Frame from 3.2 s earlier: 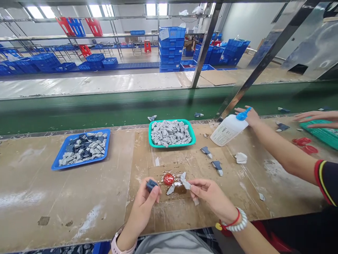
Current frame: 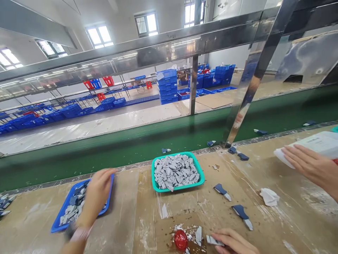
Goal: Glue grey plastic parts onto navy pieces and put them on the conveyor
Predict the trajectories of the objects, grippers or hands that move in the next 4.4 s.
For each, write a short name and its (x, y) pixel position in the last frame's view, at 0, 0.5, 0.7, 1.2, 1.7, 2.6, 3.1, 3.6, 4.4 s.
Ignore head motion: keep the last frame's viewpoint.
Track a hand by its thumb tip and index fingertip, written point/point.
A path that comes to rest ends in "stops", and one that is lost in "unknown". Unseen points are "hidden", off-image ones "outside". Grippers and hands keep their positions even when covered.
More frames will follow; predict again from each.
navy piece with grey tip: hidden (165, 152) (157, 166) outside outside hidden hidden hidden hidden
small grey plastic part: hidden (206, 242) outside outside outside hidden hidden hidden hidden
navy piece with grey tip: hidden hidden hidden hidden hidden hidden hidden (170, 150) (135, 201)

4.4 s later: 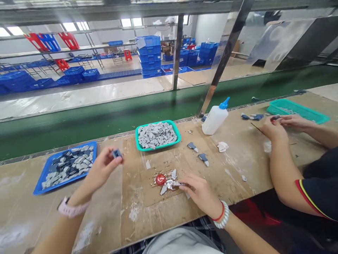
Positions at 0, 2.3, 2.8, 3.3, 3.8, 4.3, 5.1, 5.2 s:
white glue bottle with blue nozzle: (215, 119) (215, 118) (218, 223) (217, 225) (214, 156) (204, 121) stops
right hand: (182, 185)/(177, 184) (209, 113)/(222, 112) (195, 184)/(194, 191) (198, 212)/(194, 220) (212, 148)/(211, 132) (202, 118)/(219, 107) (209, 164)/(205, 161) (211, 165)/(207, 160)

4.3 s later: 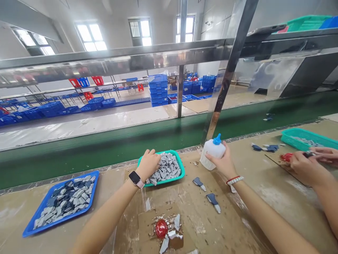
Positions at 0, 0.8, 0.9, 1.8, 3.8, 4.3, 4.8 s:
navy piece with grey tip: (199, 183) (202, 180) (204, 184) outside hidden hidden hidden
small grey plastic part: hidden (219, 211) (220, 211) (181, 240) hidden hidden hidden
navy piece with grey tip: (213, 202) (213, 202) (213, 202) (213, 202) (213, 202) (213, 202) (215, 191)
small grey plastic part: hidden hidden hidden hidden hidden (179, 160) (239, 201)
left hand: (159, 164)/(159, 163) (212, 185)/(203, 179) (209, 176)/(202, 173) outside (112, 216)/(117, 212) (187, 184)/(184, 189) (220, 192)/(215, 188)
right hand: (210, 152)/(227, 141) (222, 215)/(217, 209) (225, 218)/(219, 209) (186, 244)/(181, 242) (161, 172)/(162, 168) (180, 168)/(179, 162) (243, 204)/(237, 198)

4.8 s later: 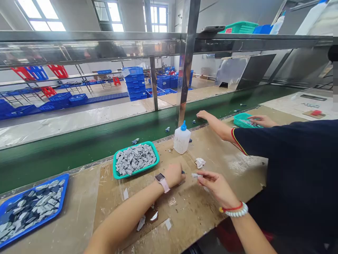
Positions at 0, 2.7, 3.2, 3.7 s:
small grey plastic part: hidden hidden (136, 160) (153, 210)
right hand: (197, 176)/(195, 173) (131, 156)/(133, 153) (139, 162)/(136, 163) (159, 214)/(152, 213)

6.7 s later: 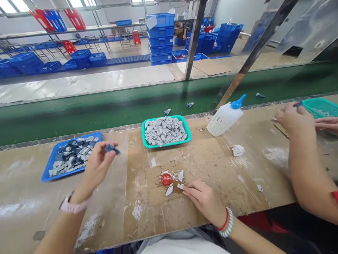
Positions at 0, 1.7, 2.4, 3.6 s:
navy piece with grey tip: hidden hidden (135, 116) (128, 204)
left hand: (117, 150)/(114, 147) outside (135, 121)/(136, 117) (131, 203)/(135, 202)
right hand: (187, 192)/(181, 193) (195, 209)/(187, 202) (158, 137)/(158, 133) (188, 196)/(181, 196)

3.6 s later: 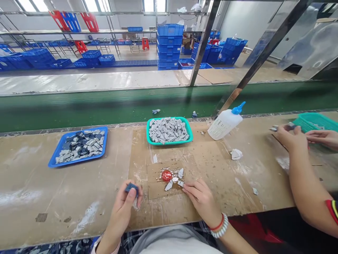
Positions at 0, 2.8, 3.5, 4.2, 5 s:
navy piece with grey tip: hidden (114, 125) (137, 194) (165, 186) (154, 196)
small grey plastic part: hidden (183, 174) (182, 184) hidden hidden
left hand: (134, 189)/(138, 189) (110, 121)/(116, 126) (138, 194)/(145, 192) (169, 188)/(173, 190) (156, 194)/(159, 197)
right hand: (187, 189)/(181, 188) (188, 176)/(183, 175) (187, 185)/(181, 184) (179, 199)/(167, 200) (171, 206)/(160, 210)

